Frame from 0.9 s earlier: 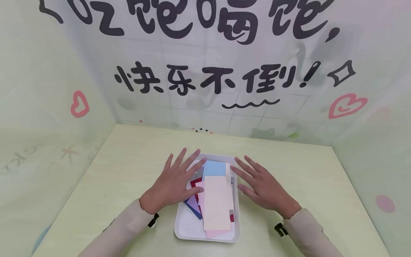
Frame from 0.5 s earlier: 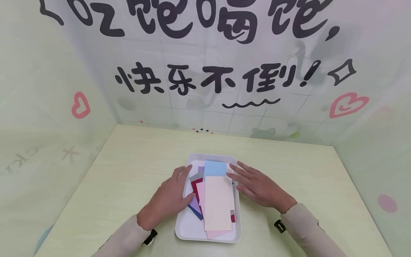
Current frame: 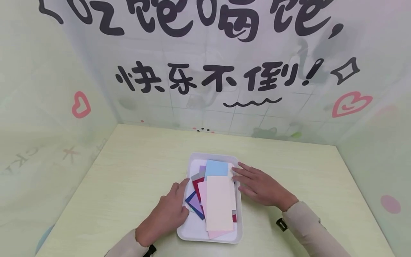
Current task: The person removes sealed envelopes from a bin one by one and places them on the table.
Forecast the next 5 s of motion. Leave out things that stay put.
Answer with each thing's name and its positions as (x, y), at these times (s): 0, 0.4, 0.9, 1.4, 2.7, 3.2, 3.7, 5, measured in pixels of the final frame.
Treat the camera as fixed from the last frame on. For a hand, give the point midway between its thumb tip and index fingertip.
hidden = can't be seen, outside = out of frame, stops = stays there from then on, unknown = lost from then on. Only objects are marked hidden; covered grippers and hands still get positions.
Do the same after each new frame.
white plastic tray: (210, 198) (209, 196) (214, 194) (220, 191) (220, 193) (218, 198) stops
cream envelope: (220, 203) (218, 202) (218, 201) (218, 199) (214, 200) (211, 205) stops
pink envelope: (215, 208) (213, 207) (212, 203) (212, 199) (208, 199) (206, 204) stops
light blue envelope: (217, 183) (219, 182) (226, 182) (231, 185) (235, 199) (233, 204) (233, 207) (233, 207)
left hand: (182, 192) (181, 184) (183, 177) (182, 174) (184, 165) (183, 170) stops
right hand: (230, 183) (236, 186) (239, 191) (240, 203) (232, 224) (230, 230) (224, 218) (205, 212)

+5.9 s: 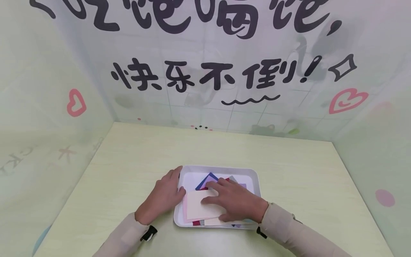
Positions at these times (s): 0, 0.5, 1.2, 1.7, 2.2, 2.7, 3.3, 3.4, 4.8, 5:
cream envelope: (213, 203) (216, 197) (230, 174) (243, 159) (253, 149) (260, 151) (261, 153) stops
right hand: (205, 209) (209, 203) (223, 179) (235, 164) (243, 152) (248, 150) stops

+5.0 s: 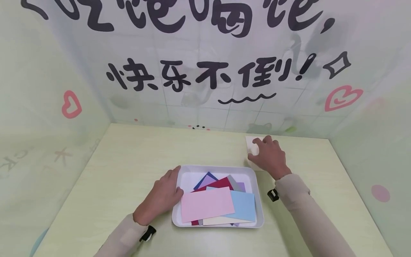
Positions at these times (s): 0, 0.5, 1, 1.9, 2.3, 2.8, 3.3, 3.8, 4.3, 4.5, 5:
pink envelope: (207, 204) (207, 204) (207, 204) (207, 204) (208, 205) (208, 204) (208, 202) (211, 193) (217, 180) (221, 175) (234, 163)
right hand: (246, 149) (227, 158) (206, 183) (197, 208) (197, 208) (197, 208) (197, 206) (201, 199) (207, 186) (212, 180) (224, 167)

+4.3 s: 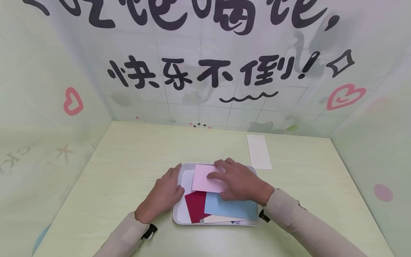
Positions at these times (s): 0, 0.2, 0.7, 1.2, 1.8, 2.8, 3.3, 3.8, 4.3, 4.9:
pink envelope: (218, 179) (222, 173) (235, 162) (253, 153) (271, 149) (281, 152) stops
right hand: (209, 184) (213, 178) (225, 166) (242, 154) (261, 147) (270, 148) (269, 148) (270, 148) (256, 148) (225, 167)

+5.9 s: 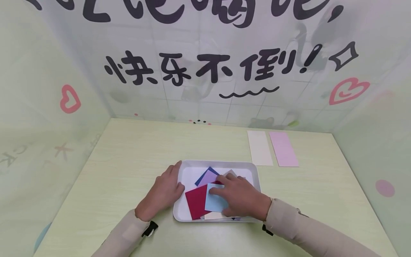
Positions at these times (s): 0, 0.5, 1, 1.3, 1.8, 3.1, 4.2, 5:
light blue envelope: (231, 200) (232, 198) (231, 196) (230, 191) (235, 178) (283, 151) (305, 152) (306, 152)
right hand: (211, 201) (211, 202) (210, 200) (209, 196) (216, 182) (268, 146) (292, 143) (289, 142)

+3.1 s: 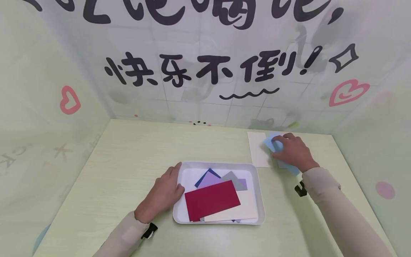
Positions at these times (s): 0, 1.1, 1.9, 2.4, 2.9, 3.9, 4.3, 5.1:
light blue envelope: (283, 153) (305, 153) stops
dark red envelope: (213, 201) (213, 201) (213, 201) (213, 201) (213, 201) (212, 200) (213, 200) (223, 194)
right hand: (268, 147) (292, 144) (290, 143) (265, 153) (233, 172) (204, 210) (203, 210) (210, 203)

